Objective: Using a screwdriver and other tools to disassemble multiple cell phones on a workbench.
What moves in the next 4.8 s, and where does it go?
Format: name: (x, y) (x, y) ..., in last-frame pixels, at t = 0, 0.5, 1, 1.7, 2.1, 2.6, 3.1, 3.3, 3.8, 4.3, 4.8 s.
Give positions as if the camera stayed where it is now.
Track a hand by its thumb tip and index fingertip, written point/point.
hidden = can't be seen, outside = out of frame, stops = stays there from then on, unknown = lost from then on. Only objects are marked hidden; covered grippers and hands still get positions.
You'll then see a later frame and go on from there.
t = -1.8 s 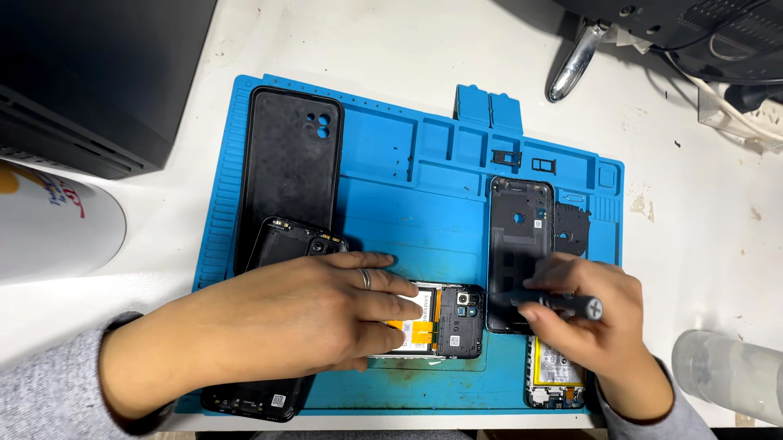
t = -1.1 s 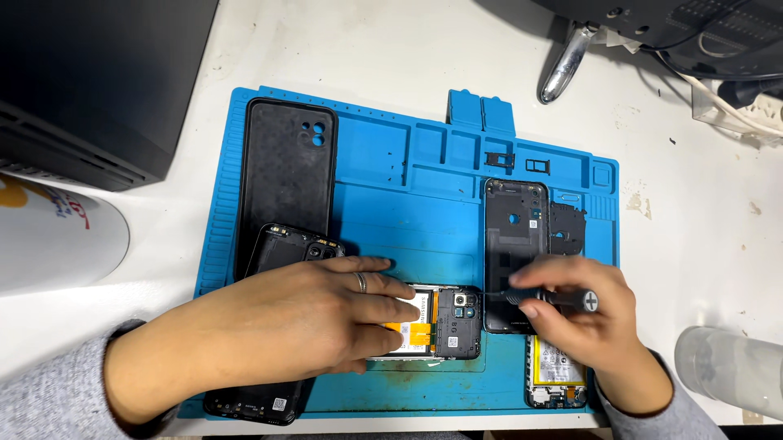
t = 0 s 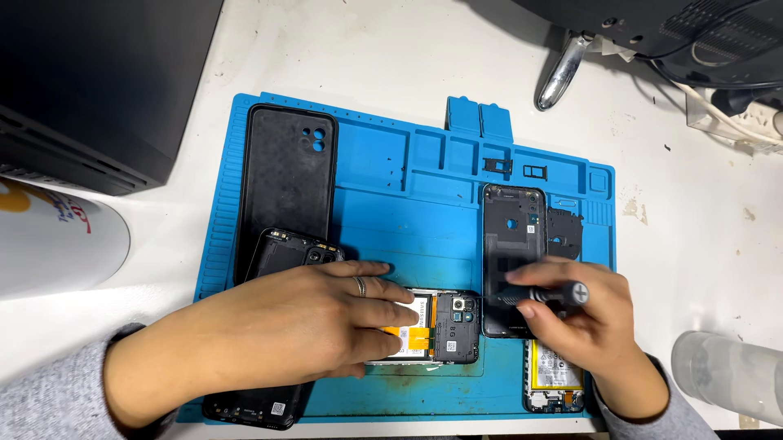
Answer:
black precision screwdriver: (536, 295) (533, 310) (535, 309) (530, 312) (529, 301) (539, 304) (539, 310) (574, 286) (555, 288) (543, 289) (539, 311)
left hand: (356, 374)/(391, 344) (358, 377)/(386, 347) (360, 376)/(391, 347) (360, 371)/(391, 343) (365, 374)/(392, 345) (364, 374)/(387, 345) (367, 374)/(390, 347) (364, 374)/(390, 346) (376, 362)/(397, 348) stops
right hand: (523, 301)/(520, 283) (517, 317)/(541, 302) (511, 320)/(526, 301) (500, 322)/(527, 302) (525, 315)/(502, 295) (523, 308)/(507, 284) (503, 309)/(555, 319) (568, 295)/(551, 279) (545, 292)/(539, 280) (529, 292)/(530, 286) (511, 322)/(510, 307)

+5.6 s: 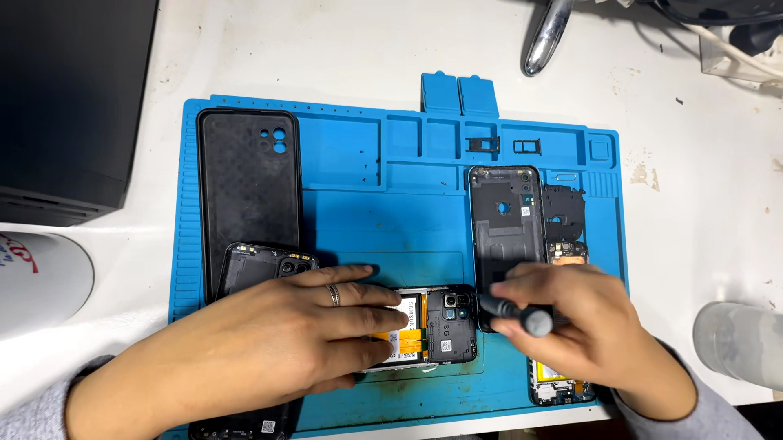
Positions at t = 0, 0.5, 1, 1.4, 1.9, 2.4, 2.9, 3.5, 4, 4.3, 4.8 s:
black precision screwdriver: (511, 310) (508, 318) (534, 277) (529, 287) (530, 277) (520, 280) (518, 295) (502, 290) (502, 279) (504, 291) (510, 295)
left hand: (359, 388)/(381, 357) (378, 367)/(390, 351) (367, 369)/(383, 350) (368, 367)/(379, 350) (366, 360)/(376, 346) (360, 360)/(376, 345) (360, 363)/(376, 347) (346, 377)/(362, 352) (350, 375)/(372, 353) stops
right hand: (499, 328)/(502, 292) (527, 324)/(485, 300) (509, 268)/(566, 300) (526, 291)/(498, 281) (526, 285)/(514, 268) (516, 289)/(508, 273) (501, 306)/(494, 279) (465, 304)/(464, 297) (467, 290)/(458, 270) (500, 296)/(470, 282) (478, 308)/(472, 295)

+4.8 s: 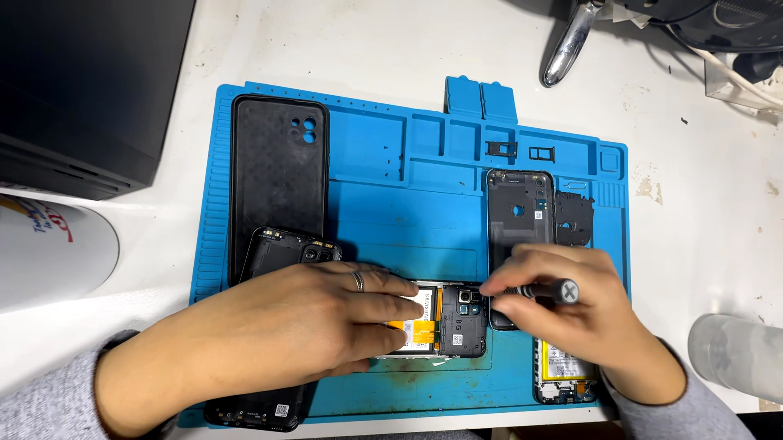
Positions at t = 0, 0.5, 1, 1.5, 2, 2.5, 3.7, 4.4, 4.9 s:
black precision screwdriver: (526, 291) (532, 286) (516, 293) (529, 278) (515, 306) (524, 287) (531, 275) (527, 296) (522, 281)
left hand: (366, 365)/(385, 344) (366, 364)/(390, 343) (359, 366)/(396, 337) (360, 365)/(398, 337) (365, 359)/(400, 333) (362, 370)/(389, 340) (362, 363)/(400, 336) (363, 365)/(401, 336) (362, 369)/(394, 340)
right hand: (496, 302)/(489, 290) (499, 266)/(547, 294) (510, 303)/(535, 301) (492, 287)/(484, 269) (493, 312)/(495, 285) (499, 298)/(486, 290) (526, 284)/(508, 272) (511, 302)/(504, 284) (484, 286)/(478, 287)

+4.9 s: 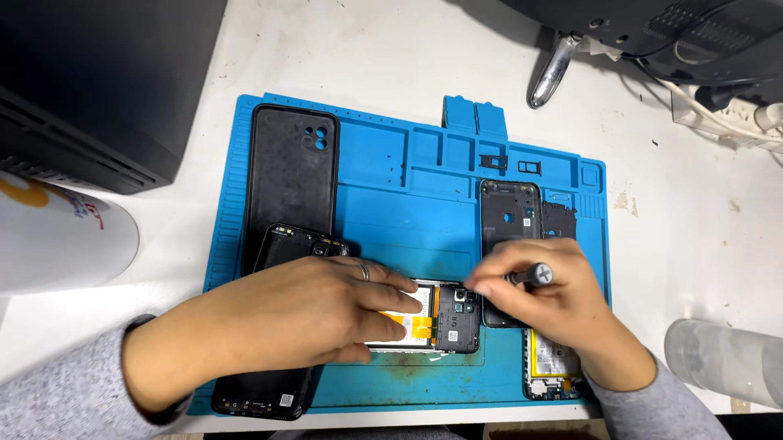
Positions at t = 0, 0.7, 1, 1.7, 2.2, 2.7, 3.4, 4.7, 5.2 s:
right hand: (479, 282)/(474, 284) (483, 283)/(476, 273) (518, 296)/(487, 284) (516, 291)/(485, 288) (479, 287)/(468, 267) (482, 279)/(531, 300) (485, 284)/(529, 300) (490, 295)/(497, 281) (481, 289)/(477, 286)

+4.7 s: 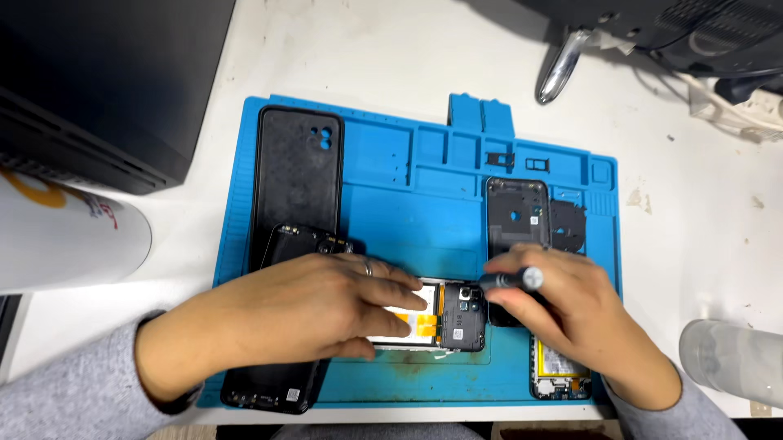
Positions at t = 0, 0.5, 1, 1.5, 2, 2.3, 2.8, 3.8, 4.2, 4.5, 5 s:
black precision screwdriver: (505, 281) (519, 275) (518, 278) (519, 287) (512, 289) (520, 288) (518, 283) (528, 272) (520, 275) (518, 275) (510, 287)
right hand: (494, 295)/(502, 281) (485, 289)/(481, 286) (479, 281)/(496, 280) (495, 289)/(504, 286) (510, 301)/(481, 290) (495, 274)/(535, 298) (501, 295)/(502, 277) (516, 279)/(503, 267) (508, 284)/(496, 268) (507, 285)/(495, 268) (492, 296)/(483, 285)

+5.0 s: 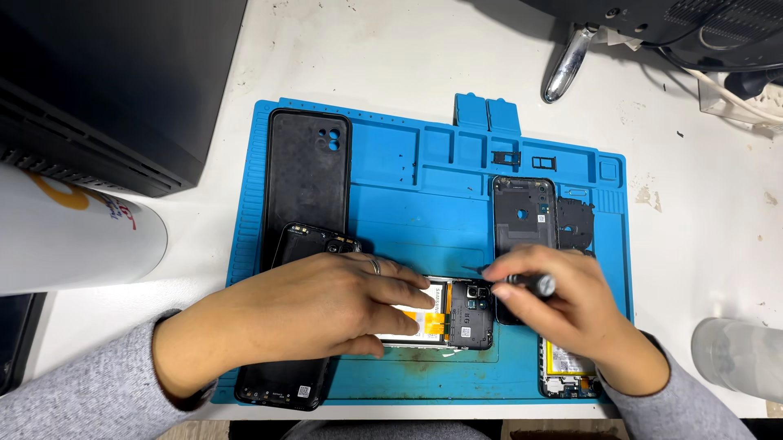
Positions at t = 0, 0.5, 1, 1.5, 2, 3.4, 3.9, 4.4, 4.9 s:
right hand: (498, 289)/(490, 278) (534, 281)/(512, 272) (531, 277)/(508, 273) (528, 278)/(509, 274) (504, 294)/(508, 277) (490, 286)/(493, 280) (491, 276)/(495, 266) (489, 283)/(497, 278) (493, 296)/(489, 277)

